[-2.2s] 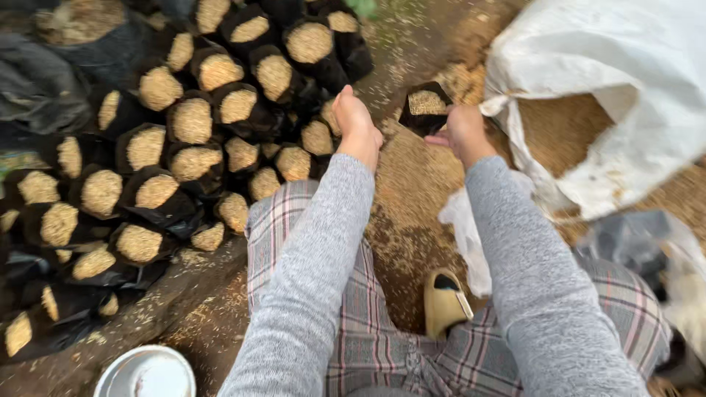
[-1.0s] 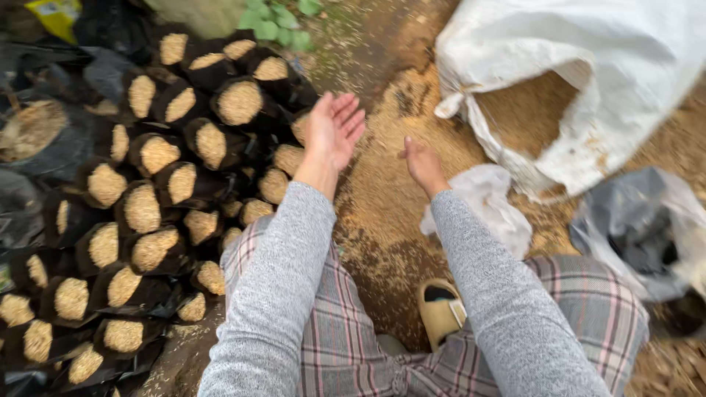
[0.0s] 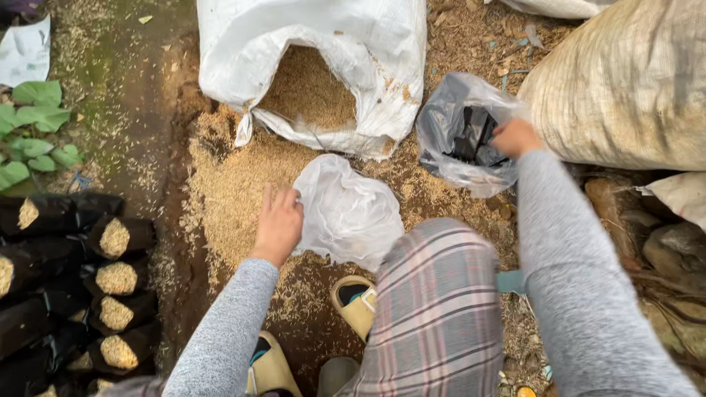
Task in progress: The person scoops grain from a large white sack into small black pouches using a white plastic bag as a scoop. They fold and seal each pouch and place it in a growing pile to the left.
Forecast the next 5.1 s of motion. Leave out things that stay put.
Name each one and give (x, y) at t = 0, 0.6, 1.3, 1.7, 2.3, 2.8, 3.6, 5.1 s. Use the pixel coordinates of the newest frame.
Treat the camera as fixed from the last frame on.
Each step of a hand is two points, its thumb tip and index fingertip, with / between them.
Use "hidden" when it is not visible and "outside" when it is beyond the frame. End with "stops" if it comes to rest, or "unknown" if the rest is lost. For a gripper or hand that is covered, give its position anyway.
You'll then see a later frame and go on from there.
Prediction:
black grain pouch: hidden hidden hidden hidden (489, 143) (316, 156) (228, 181) (230, 201)
left hand: (294, 213)/(293, 210) (292, 242)/(289, 217) (302, 244)/(296, 225) (304, 242)/(298, 223) (275, 232)/(274, 216) (271, 198)/(265, 180) (219, 197)/(214, 196) (224, 205)/(224, 202)
right hand: (496, 143)/(493, 134) (490, 166)/(505, 155) (490, 170)/(505, 161) (486, 169)/(497, 165) (492, 139)/(500, 135) (325, 149)/(304, 115) (254, 188)/(253, 161) (243, 192)/(247, 186)

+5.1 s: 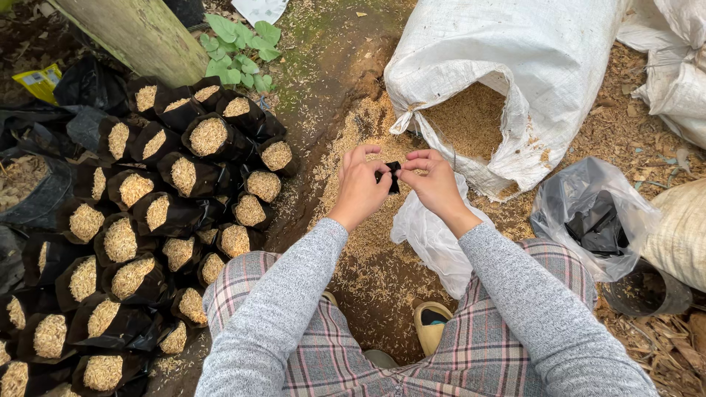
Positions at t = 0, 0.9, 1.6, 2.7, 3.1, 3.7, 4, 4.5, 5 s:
black grain pouch: (389, 176) (394, 168) (392, 168) (375, 179) (393, 180) (394, 182) (387, 191) (371, 179) (359, 169)
white plastic bag: (437, 237) (437, 237) (437, 237) (437, 237) (437, 237) (437, 237) (437, 237) (442, 230) (424, 200)
left hand: (388, 177)/(387, 175) (374, 170)/(366, 162) (369, 175)/(381, 173) (357, 185)/(359, 174) (377, 201)/(383, 184) (380, 202)/(390, 182) (377, 197)/(382, 178) (355, 190)/(359, 169) (345, 178)/(347, 161)
right hand: (401, 174)/(403, 172) (416, 170)/(422, 173) (417, 169)/(425, 171) (388, 200)/(379, 198) (387, 205)/(383, 197) (386, 210)/(383, 201) (388, 200)/(384, 192) (436, 222)/(422, 197) (414, 174)/(419, 154)

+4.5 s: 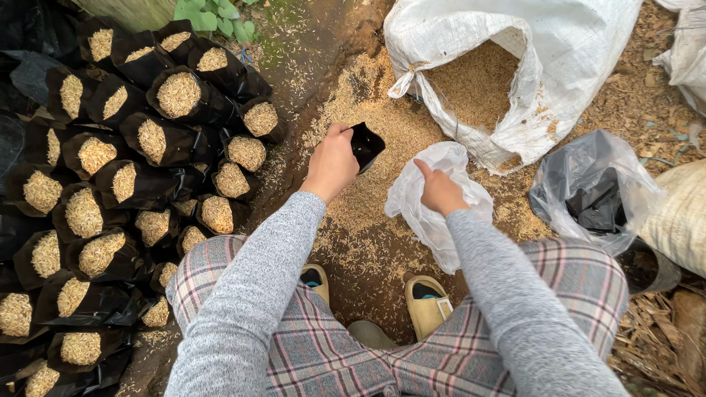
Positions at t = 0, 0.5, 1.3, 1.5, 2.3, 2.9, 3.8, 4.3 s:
black grain pouch: (365, 146) (352, 134) (348, 141) (349, 143) (394, 136) (390, 140) stops
white plastic bag: (437, 202) (416, 151) (403, 145) (401, 150) (428, 143) (422, 132) (410, 123) (427, 122)
left hand: (347, 157)/(352, 134) (336, 144)/(339, 125) (333, 151)/(334, 135) (334, 154)/(336, 136) (387, 148)/(384, 137) (379, 155)/(382, 142) (383, 155)/(381, 135) (375, 150)/(372, 128)
right hand: (432, 193)/(418, 165) (411, 140)/(417, 119) (399, 163)/(393, 136) (399, 164)/(396, 141) (431, 126)/(428, 121) (426, 124)/(421, 123) (410, 118)/(405, 113) (426, 116)/(422, 109)

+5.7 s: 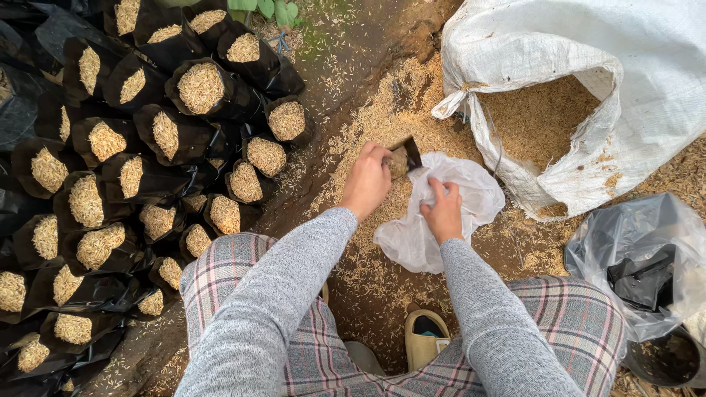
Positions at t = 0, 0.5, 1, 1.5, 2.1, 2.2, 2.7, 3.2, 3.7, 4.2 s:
black grain pouch: (403, 158) (397, 164) (413, 161) (424, 157) (416, 159) (418, 159) (411, 168) (401, 158) (408, 163) (410, 170)
white plastic bag: (439, 211) (437, 210) (439, 210) (457, 188) (455, 176) (460, 176) (477, 199) (427, 226) (433, 221) (435, 224)
left hand: (385, 167)/(390, 157) (381, 179)/(388, 154) (397, 169)/(403, 144) (404, 170)/(413, 143) (401, 173)/(408, 145) (403, 167)/(405, 138) (389, 176)/(395, 151) (389, 167)/(384, 147) (390, 172)/(390, 149) (391, 174)/(392, 155)
right hand: (424, 210)/(430, 180) (423, 207)/(428, 181) (442, 194)/(454, 170) (455, 164)/(456, 145) (439, 164)/(438, 148) (446, 164)/(446, 142) (455, 192)/(469, 156) (422, 226)/(442, 191) (417, 215)/(435, 185) (427, 214)/(437, 194)

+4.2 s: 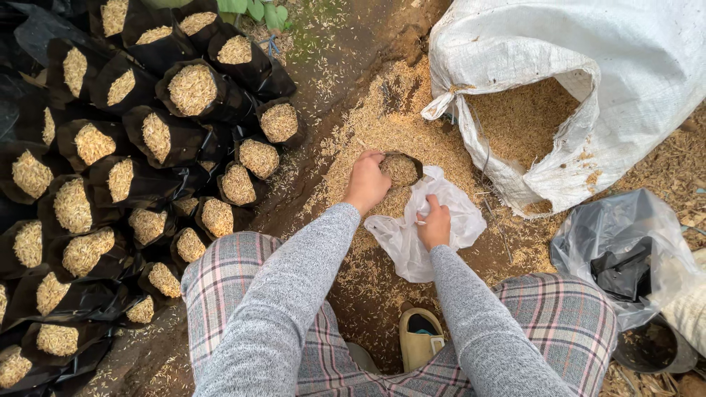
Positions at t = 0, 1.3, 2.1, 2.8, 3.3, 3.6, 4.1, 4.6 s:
black grain pouch: (400, 171) (406, 164) (404, 173) (404, 171) (408, 165) (396, 145) (394, 152) (399, 164)
white plastic bag: (425, 224) (441, 185) (425, 225) (425, 228) (440, 210) (471, 223) (465, 263) (465, 263)
left hand: (382, 175)/(382, 156) (385, 175)/(394, 146) (381, 176)/(395, 158) (383, 177)/(396, 152) (388, 171)/(401, 142) (379, 155)/(382, 121) (376, 158)/(375, 121) (379, 166)/(384, 137)
right hand: (417, 214)/(427, 194) (432, 173)/(433, 156) (409, 212)/(422, 184) (437, 205)/(445, 188) (455, 191)/(454, 172) (461, 207)/(456, 179) (432, 144)/(433, 151) (425, 164)/(433, 164)

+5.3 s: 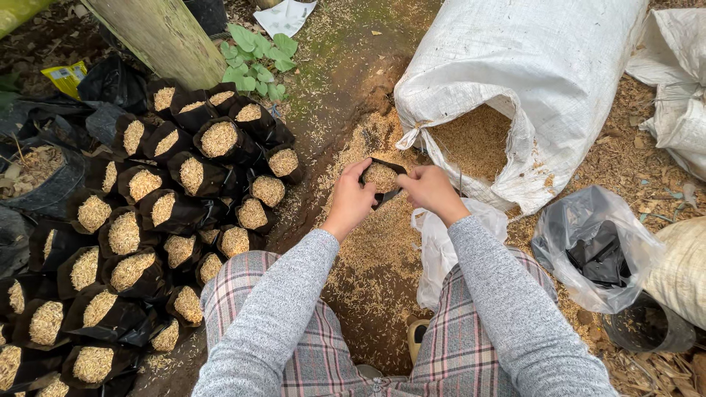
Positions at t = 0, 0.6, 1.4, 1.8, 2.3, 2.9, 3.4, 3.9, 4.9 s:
black grain pouch: (382, 181) (397, 175) (387, 151) (392, 148) (383, 163) (388, 176) (396, 181) (403, 194) (409, 199)
left hand: (370, 186)/(369, 162) (364, 171)/(369, 153) (371, 178)/(380, 157) (377, 182)/(362, 143) (366, 197)/(360, 150) (381, 204)/(364, 168) (367, 186)/(366, 179) (376, 196)/(388, 186) (390, 228)/(402, 173)
right hand: (402, 179)/(409, 190) (422, 163)/(416, 168) (431, 156)/(422, 149) (385, 182)/(394, 168) (388, 197)/(387, 182) (409, 175)/(409, 179) (416, 175)/(412, 172) (420, 175)/(410, 171) (425, 176)/(418, 171)

